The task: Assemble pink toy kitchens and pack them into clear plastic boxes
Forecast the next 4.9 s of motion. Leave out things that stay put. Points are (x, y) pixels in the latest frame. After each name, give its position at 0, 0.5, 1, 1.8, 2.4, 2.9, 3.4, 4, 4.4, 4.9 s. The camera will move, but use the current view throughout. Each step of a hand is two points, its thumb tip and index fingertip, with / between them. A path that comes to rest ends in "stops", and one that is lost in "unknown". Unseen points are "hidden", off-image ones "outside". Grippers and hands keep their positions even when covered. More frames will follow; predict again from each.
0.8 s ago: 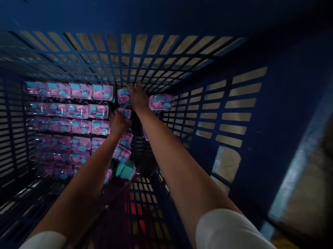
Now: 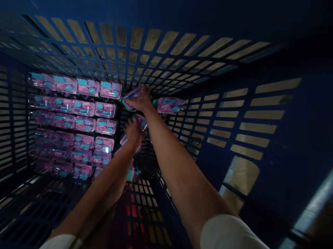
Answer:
pink and teal toy kitchen with clear lid: (170, 105) (170, 105) (167, 105) (150, 96) (150, 96) (150, 96) (150, 96) (151, 97) stops
pink and teal toy kitchen with clear lid: (139, 123) (137, 124) (140, 121) (140, 122) (146, 114) (180, 92) (176, 96) (172, 102) (172, 100) (170, 102)
pink and teal toy kitchen with clear lid: (163, 134) (163, 134) (163, 134) (163, 134) (173, 129) (171, 131) (166, 130) (160, 129) (159, 131) (163, 133)
left hand: (142, 130)/(136, 118) (142, 128)/(136, 119) (145, 132)/(136, 118) (145, 132)/(136, 117) (156, 122)/(143, 109) (187, 103)/(175, 87) unknown
right hand: (126, 99)/(138, 85) (124, 102)/(137, 87) (167, 108)/(174, 93) (166, 100)/(165, 100) (163, 125)/(164, 117) (156, 129)/(160, 120) (157, 131)/(160, 123) (154, 127)/(164, 119) (164, 105)/(178, 96) (155, 134)/(163, 126)

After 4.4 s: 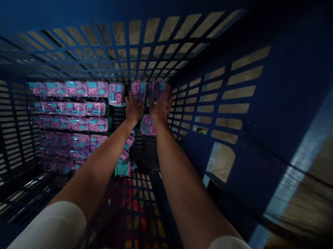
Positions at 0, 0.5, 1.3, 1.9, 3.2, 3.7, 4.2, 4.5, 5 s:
pink and teal toy kitchen with clear lid: (149, 125) (150, 126) (147, 130) (147, 130) (147, 130) (147, 130) (147, 130) (149, 128) (136, 122)
pink and teal toy kitchen with clear lid: (129, 140) (129, 140) (121, 125) (120, 125) (120, 125) (122, 125) (117, 113) stops
left hand: (143, 101)/(133, 91) (114, 132)/(113, 127) (113, 115)/(108, 106) (117, 100)/(112, 91) (119, 122)/(114, 106) (113, 128)/(118, 117) (128, 120)/(114, 106) (128, 120)/(116, 104) (122, 122)/(115, 105)
right hand: (151, 98)/(165, 87) (140, 128)/(149, 119) (126, 127)/(134, 118) (136, 110)/(142, 96) (117, 129)/(128, 117) (119, 131)/(128, 120) (122, 129)/(125, 122) (142, 130)/(161, 121) (141, 130)/(146, 113)

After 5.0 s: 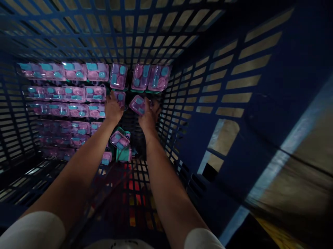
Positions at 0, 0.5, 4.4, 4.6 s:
pink and teal toy kitchen with clear lid: (123, 154) (123, 154) (135, 142) (132, 129)
left hand: (123, 108)/(115, 91) (123, 108)/(115, 92) (129, 153)/(134, 144) (119, 134)/(120, 126)
right hand: (141, 116)/(147, 99) (132, 107)/(146, 94) (140, 136)/(141, 137) (128, 129)/(143, 120)

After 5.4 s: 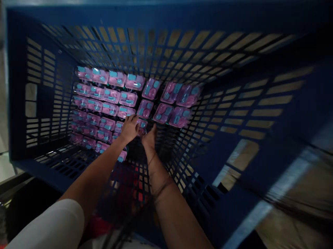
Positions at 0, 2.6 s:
right hand: (138, 130)/(147, 123) outside

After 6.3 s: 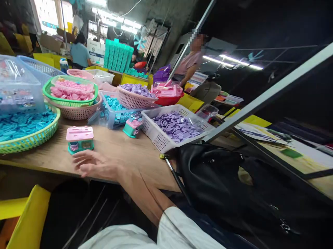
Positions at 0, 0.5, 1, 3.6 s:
toy kitchen with pink base and teal rim: (80, 140) (80, 140) (88, 140) hidden
right hand: (78, 169)/(71, 159) (127, 152)/(122, 136) (122, 159)/(119, 134) unknown

